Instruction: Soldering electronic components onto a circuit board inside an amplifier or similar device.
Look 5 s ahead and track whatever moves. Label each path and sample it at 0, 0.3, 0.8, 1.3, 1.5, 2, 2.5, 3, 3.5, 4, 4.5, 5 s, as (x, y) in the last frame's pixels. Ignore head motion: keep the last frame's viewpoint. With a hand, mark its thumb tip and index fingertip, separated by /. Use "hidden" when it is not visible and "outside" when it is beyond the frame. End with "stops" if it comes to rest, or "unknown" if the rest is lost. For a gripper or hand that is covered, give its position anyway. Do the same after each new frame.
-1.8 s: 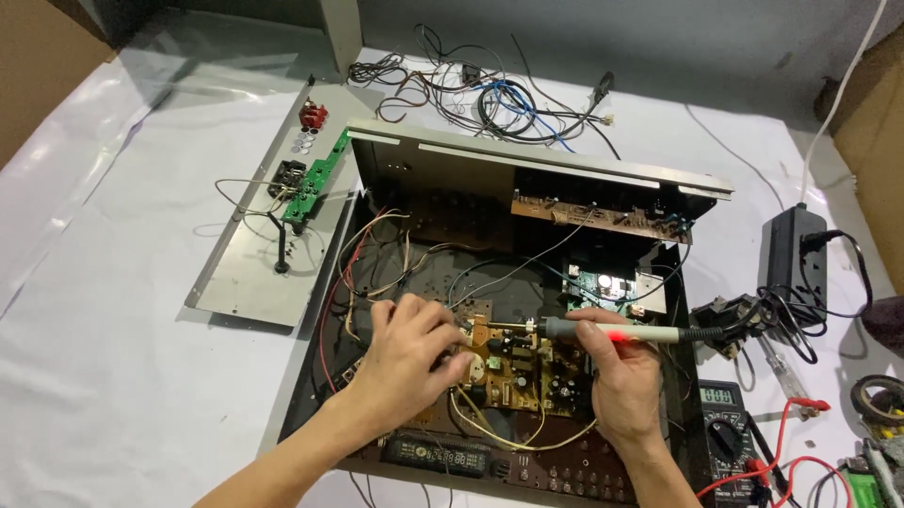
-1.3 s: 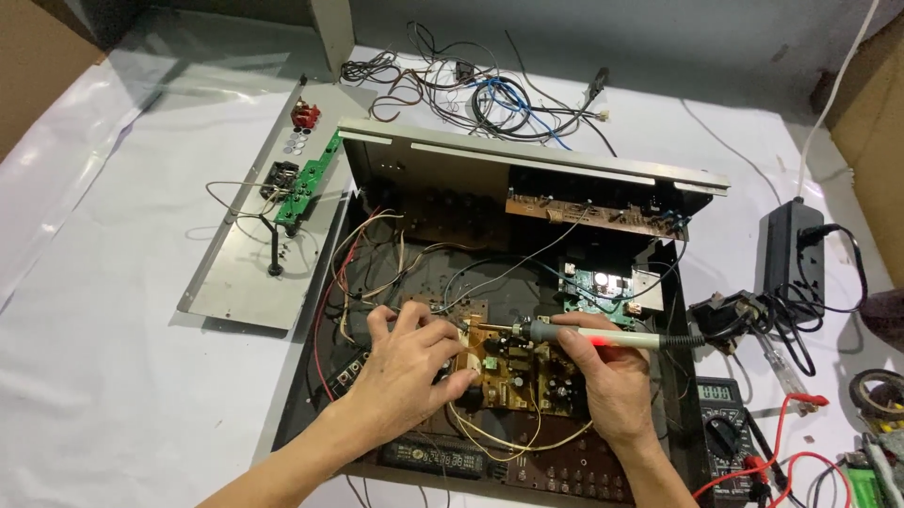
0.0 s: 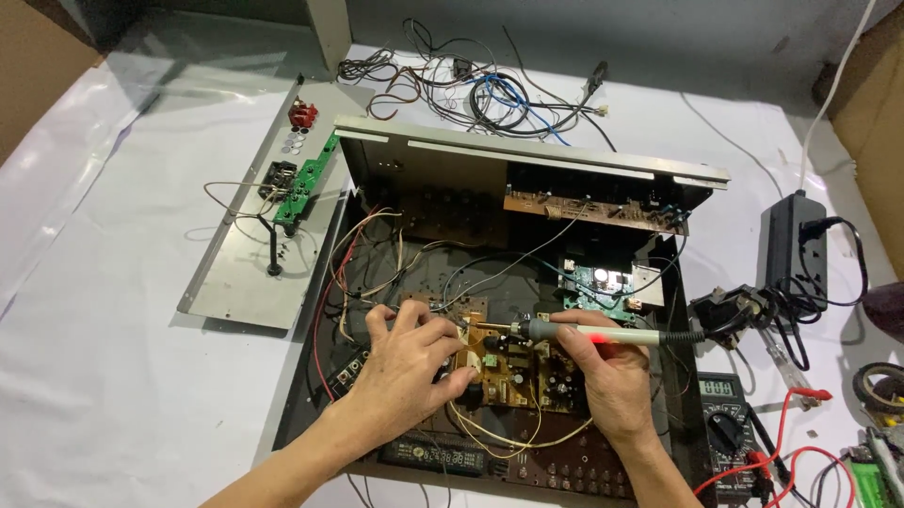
soldering iron: (579, 333) (580, 332) (599, 329) (581, 331) stops
left hand: (471, 374)/(457, 358) (472, 374)/(457, 356) (443, 334)/(439, 317) (445, 322)/(449, 313) (446, 318)/(448, 310) (438, 310)/(444, 303) (440, 312)/(443, 303) (439, 313)/(443, 303) (440, 314)/(443, 303) (439, 313)/(443, 306) (439, 314)/(442, 307) (451, 433)/(458, 405)
right hand: (565, 331)/(553, 322) (563, 330)/(553, 319) (585, 324)/(575, 319) (565, 330)/(554, 317) (565, 329)/(554, 318) (558, 329)/(554, 316) (555, 329)/(552, 315) (553, 329)/(551, 316) (553, 328)/(552, 315) (553, 329)/(550, 316) (553, 329)/(550, 316) (566, 331)/(557, 322)

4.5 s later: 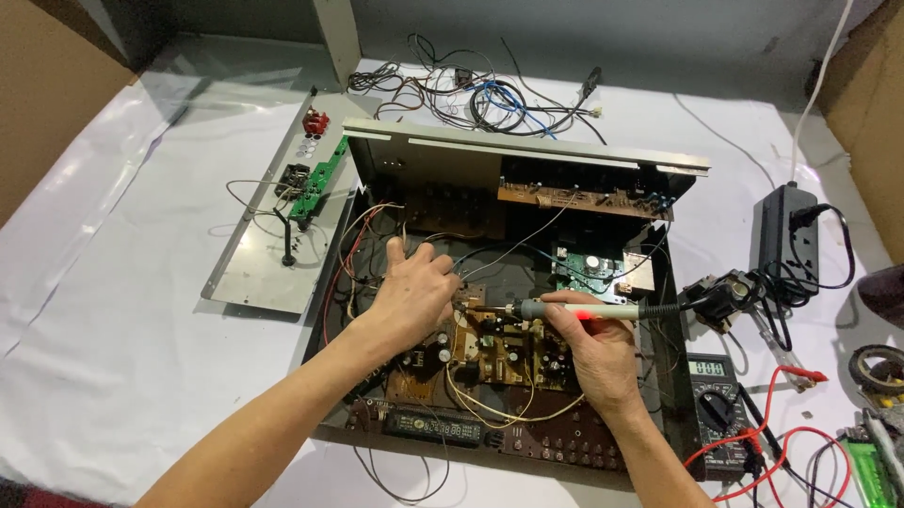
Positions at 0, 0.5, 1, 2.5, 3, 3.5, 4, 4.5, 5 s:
soldering iron: (568, 310) (569, 312) (569, 312) (605, 311) (602, 310) (574, 319) (562, 324) (588, 318) (594, 314)
left hand: (440, 302)/(442, 295) (449, 405)/(455, 378) (458, 376)/(462, 371) (403, 326)/(411, 323) (408, 326)/(414, 321) (415, 330)/(421, 327) (414, 335)/(419, 332) (395, 330)/(397, 324) (364, 380)/(360, 374)
right hand: (542, 308)/(541, 297) (556, 310)/(548, 303) (556, 311)/(548, 304) (593, 297)/(579, 312) (591, 297)/(576, 304) (554, 313)/(552, 311) (550, 322)/(543, 318) (577, 312)/(569, 312) (585, 307)/(577, 312)

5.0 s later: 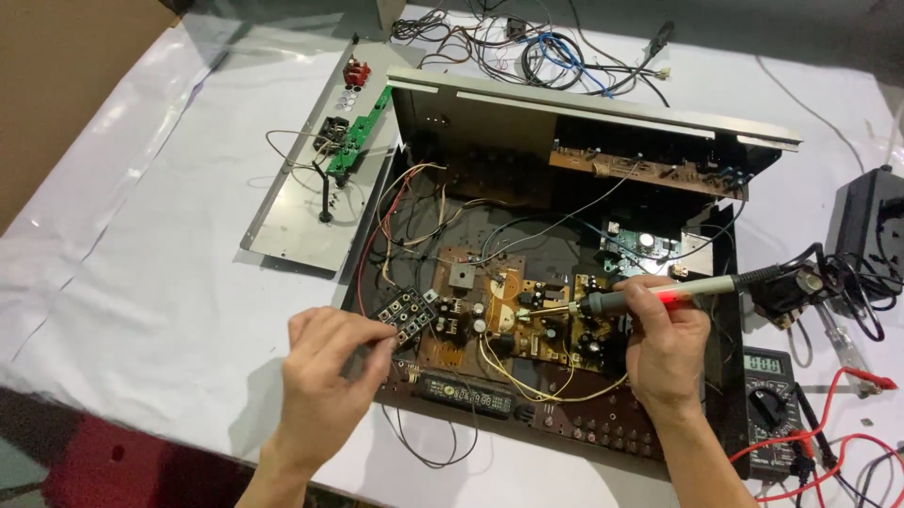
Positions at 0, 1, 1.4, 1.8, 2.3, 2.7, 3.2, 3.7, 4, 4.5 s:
thin gray wire: (558, 223) (558, 223) (558, 223) (558, 223) (558, 223) (558, 223) (581, 237) (587, 237) stops
thin black wire: (436, 464) (436, 464) (437, 471) (438, 467) (438, 464) (466, 452) (492, 463) (487, 473) (472, 475) (449, 469)
left hand: (397, 344)/(393, 337) (400, 316)/(406, 312) (370, 331)/(356, 325) (373, 320)/(367, 315) (369, 286)/(388, 281) (392, 276)/(398, 272) (466, 295)/(473, 291) (442, 303)/(446, 306) (396, 312)/(402, 312) (337, 300)/(366, 299)

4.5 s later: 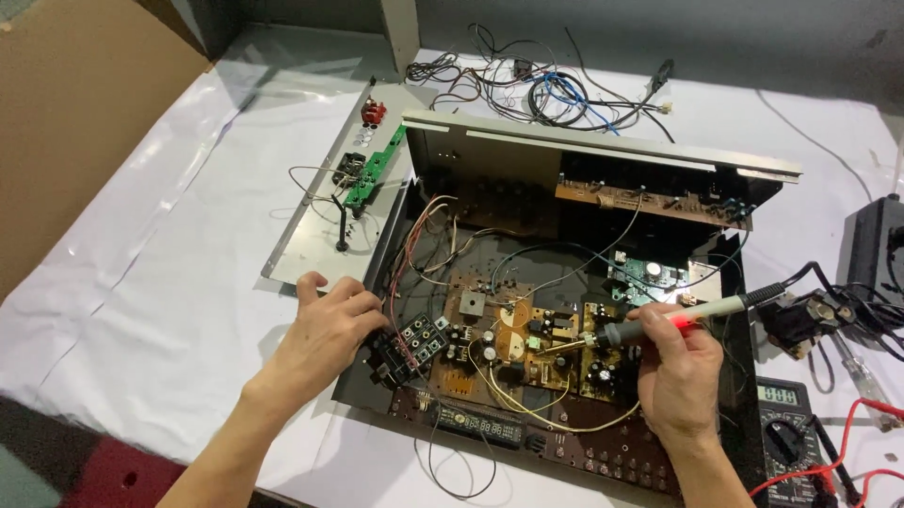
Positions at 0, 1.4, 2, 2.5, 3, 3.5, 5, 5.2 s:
soldering iron: (660, 323) (669, 319) outside outside (867, 337) (877, 308) (857, 306) (859, 325)
left hand: (355, 324)/(382, 322) (452, 288)/(458, 289) (440, 311)/(442, 309) (443, 309)/(443, 306) (435, 305)/(439, 311) (441, 310)/(444, 308) stops
right hand: (650, 314)/(641, 313) (658, 312)/(649, 313) outside outside (895, 368)/(871, 354) (903, 324)/(883, 321) (854, 330)/(829, 330) (885, 351)/(897, 345)

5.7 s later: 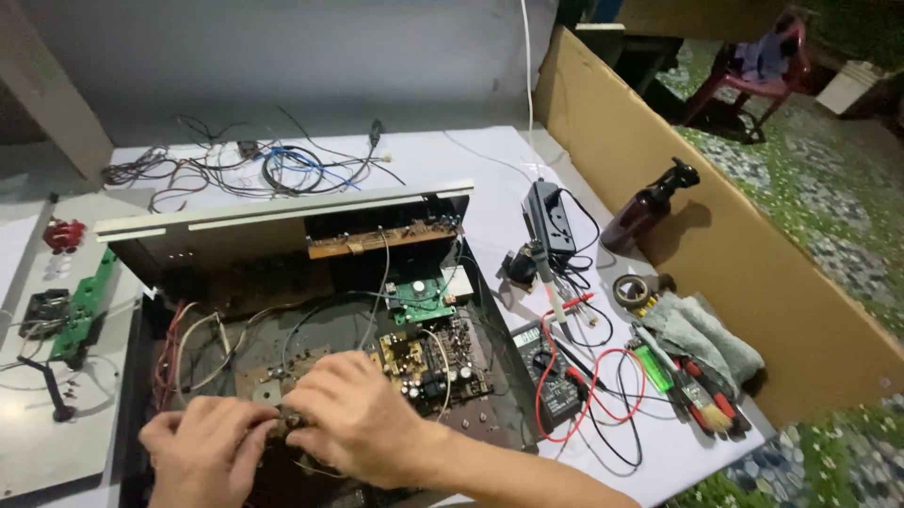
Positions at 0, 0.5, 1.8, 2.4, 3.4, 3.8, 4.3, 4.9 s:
left hand: (270, 421)/(272, 417) (286, 424)/(284, 425) (269, 424)/(275, 433) (274, 430)/(274, 434) (282, 406)/(277, 413) (298, 400)/(294, 400) (281, 405)/(281, 409) (283, 406)/(286, 412)
right hand: (286, 441)/(291, 405) (294, 416)/(297, 415) (303, 415)/(306, 428) (281, 413)/(285, 419) (284, 398)/(293, 401) (311, 388)/(310, 399) (288, 406)/(289, 394) (307, 399)/(313, 415)

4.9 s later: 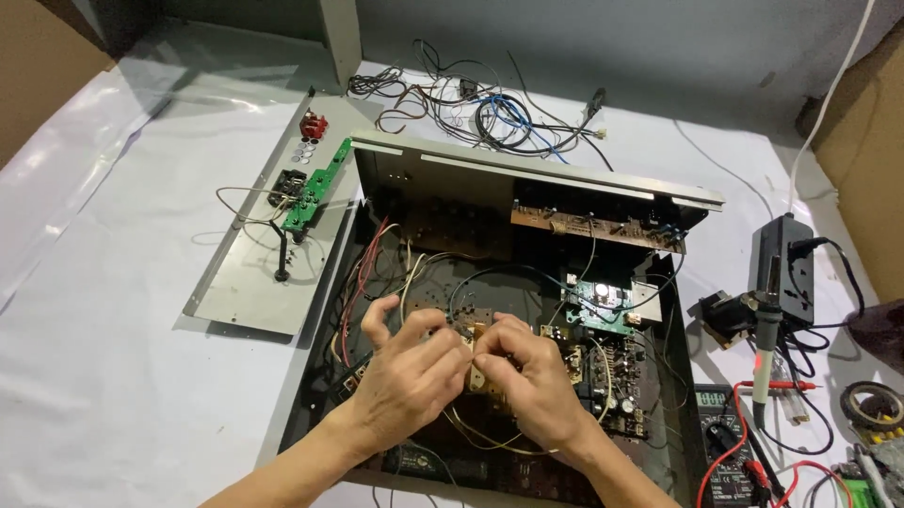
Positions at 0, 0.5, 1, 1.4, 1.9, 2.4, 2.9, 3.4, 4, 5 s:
left hand: (461, 356)/(462, 363) (453, 356)/(447, 366) (463, 355)/(460, 354) (453, 357)/(449, 366) (469, 357)/(463, 358) (452, 351)/(450, 361) (466, 362)/(460, 366) (452, 361)/(445, 372) (455, 357)/(445, 372) (460, 360)/(454, 367)
right hand: (480, 357)/(480, 375) (466, 362)/(469, 355) (476, 355)/(478, 371) (463, 365)/(469, 355) (480, 357)/(480, 367) (464, 360)/(469, 355) (479, 361)/(483, 375) (461, 371)/(463, 361) (471, 366)/(470, 373) (475, 365)/(475, 374)

